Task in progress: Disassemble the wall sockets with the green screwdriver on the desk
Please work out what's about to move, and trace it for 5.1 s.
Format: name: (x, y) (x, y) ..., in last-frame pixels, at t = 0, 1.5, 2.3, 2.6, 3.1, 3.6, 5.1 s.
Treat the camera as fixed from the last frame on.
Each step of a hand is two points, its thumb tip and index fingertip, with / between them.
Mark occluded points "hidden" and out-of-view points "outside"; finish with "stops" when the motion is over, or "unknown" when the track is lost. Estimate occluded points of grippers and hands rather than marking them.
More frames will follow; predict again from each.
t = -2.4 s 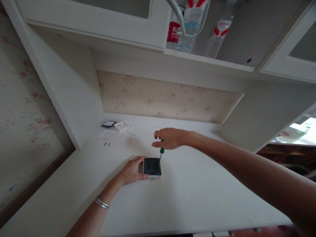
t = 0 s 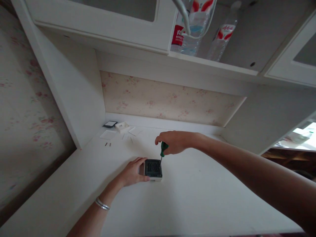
green screwdriver: (162, 151) (163, 152) (163, 153) (163, 153) (163, 152) (164, 152) (152, 153)
right hand: (161, 152)/(156, 145) (164, 152)/(159, 147) (162, 150)/(160, 149) (163, 149)/(159, 146) (161, 147)/(161, 145) (167, 150)/(161, 145) (154, 150)/(154, 149)

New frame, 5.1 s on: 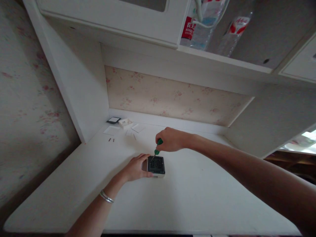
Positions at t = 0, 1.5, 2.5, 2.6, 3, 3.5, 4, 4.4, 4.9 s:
green screwdriver: (157, 150) (153, 150) (152, 149) stops
right hand: (160, 148)/(159, 146) (153, 152)/(150, 144) (148, 143)/(150, 138) (150, 146)/(146, 141) (151, 145)/(147, 143) (149, 149)/(146, 142) (146, 144)/(148, 142) (150, 147)/(145, 143) (148, 144)/(148, 142)

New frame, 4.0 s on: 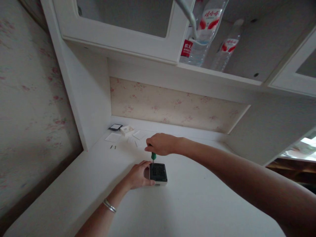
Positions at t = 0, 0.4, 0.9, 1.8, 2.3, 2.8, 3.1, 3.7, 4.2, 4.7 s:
green screwdriver: (154, 156) (154, 157) (153, 156) (154, 156) (154, 157) (152, 157) (153, 158) (165, 141) (183, 161) (176, 173)
dark gray socket module: (158, 172) (159, 172) (158, 172) (159, 172) (159, 172) (158, 172) (158, 172) (157, 170) (157, 166) (156, 165)
right hand: (149, 152)/(151, 149) (153, 154)/(148, 150) (151, 151)/(151, 149) (153, 157)/(148, 151) (152, 152)/(150, 150) (149, 153)/(146, 152) (150, 155)/(146, 150) (171, 141)/(165, 140) (188, 164)/(185, 160) (178, 183)/(174, 175)

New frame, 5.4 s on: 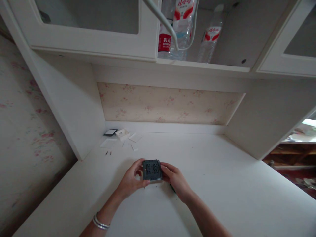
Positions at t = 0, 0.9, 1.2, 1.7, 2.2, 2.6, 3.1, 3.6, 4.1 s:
left hand: (149, 181)/(145, 160) (149, 181)/(145, 159) (149, 180)/(144, 158) (147, 172)/(147, 162) (147, 171)/(147, 164) (146, 170)/(147, 164) (145, 169)/(146, 166) (147, 171)/(146, 170) (145, 168)/(146, 167)
right hand: (162, 166)/(157, 163) (160, 168)/(158, 161) (159, 169)/(157, 163) (158, 169)/(157, 164) (158, 169)/(157, 163) (158, 169)/(159, 166) (155, 170)/(155, 167) (155, 169)/(156, 168) (157, 165)/(155, 164)

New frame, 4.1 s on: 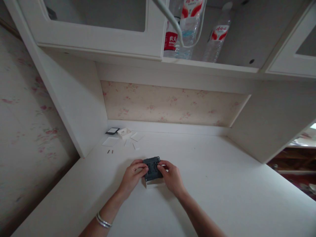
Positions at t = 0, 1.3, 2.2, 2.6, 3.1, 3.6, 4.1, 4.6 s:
dark gray socket module: (153, 169) (172, 160) (155, 160) (147, 159) (143, 158) (140, 156) (128, 152) (129, 153)
small metal screw: hidden hidden hidden hidden hidden (146, 146) (141, 147) (136, 145)
left hand: (148, 168)/(148, 167) (145, 145)/(146, 146) (149, 163)/(150, 167) (143, 162)/(143, 167) (139, 161)/(140, 167) (136, 160)/(137, 165) (125, 159)/(126, 160) (127, 158)/(128, 160)
right hand: (159, 166)/(157, 165) (175, 160)/(174, 160) (160, 158)/(158, 159) (155, 157)/(151, 159) (147, 156)/(146, 156) (147, 145)/(146, 146) (142, 147)/(141, 147) (136, 144)/(135, 145)

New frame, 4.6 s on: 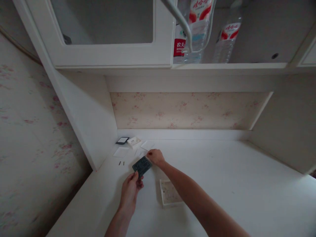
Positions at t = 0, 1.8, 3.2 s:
green screwdriver: (192, 199) (192, 199) (190, 192)
dark gray socket module: (142, 167) hidden (155, 142)
white socket back box: (170, 193) (166, 182) (161, 151)
left hand: (140, 171)/(140, 174) (165, 195)/(167, 195) (167, 176)/(167, 174)

